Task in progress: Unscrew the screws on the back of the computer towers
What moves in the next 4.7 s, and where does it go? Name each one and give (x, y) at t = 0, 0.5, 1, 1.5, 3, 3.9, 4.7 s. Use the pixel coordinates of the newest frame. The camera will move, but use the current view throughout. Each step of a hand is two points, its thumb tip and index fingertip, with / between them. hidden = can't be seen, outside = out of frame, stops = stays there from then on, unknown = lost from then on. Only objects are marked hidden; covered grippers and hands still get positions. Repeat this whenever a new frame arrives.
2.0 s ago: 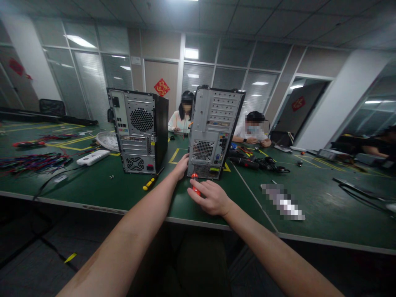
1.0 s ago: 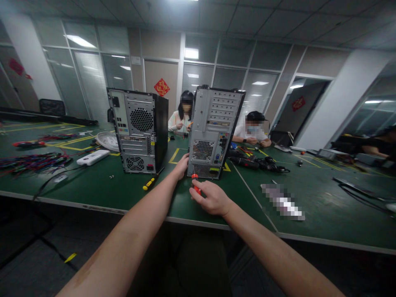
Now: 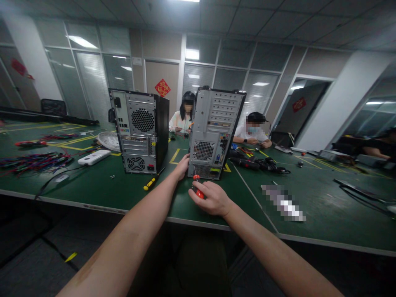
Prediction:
right hand: (196, 197)/(188, 193) (196, 197)/(189, 190) (195, 196)/(189, 192) (195, 196)/(190, 191) (196, 185)/(199, 180) (196, 179)/(195, 182) (192, 184)/(192, 186)

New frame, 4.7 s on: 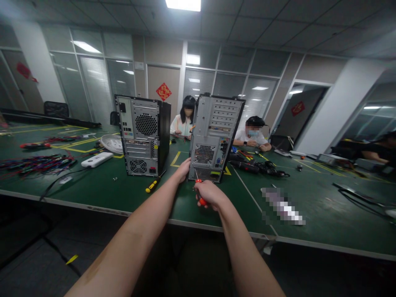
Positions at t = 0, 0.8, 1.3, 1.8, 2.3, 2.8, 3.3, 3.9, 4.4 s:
red and black screwdriver: (199, 184) (199, 184) (199, 184) (199, 184) (199, 184) (202, 186) (228, 196) (215, 201) (214, 200)
right hand: (193, 187)/(193, 189) (195, 182)/(195, 185) (195, 180)/(196, 183) (197, 180)/(196, 183) (197, 180)/(196, 183) (201, 183)/(199, 188) (228, 199)/(226, 198) (215, 203)/(213, 203) (215, 202)/(213, 202)

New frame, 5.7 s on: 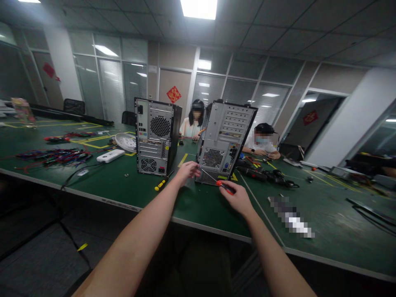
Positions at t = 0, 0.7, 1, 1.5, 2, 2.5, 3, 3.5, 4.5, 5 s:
red and black screwdriver: (220, 183) (219, 186) (219, 186) (220, 186) (220, 185) (220, 185) (221, 184) (220, 184) (232, 177) (227, 179)
right hand: (221, 187)/(219, 182) (220, 190)/(218, 184) (220, 191)/(218, 184) (220, 190)/(218, 184) (220, 190)/(218, 184) (221, 190)/(219, 183) (221, 190)/(219, 183) (222, 190)/(220, 181) (230, 181)/(231, 178) (224, 184)/(229, 181)

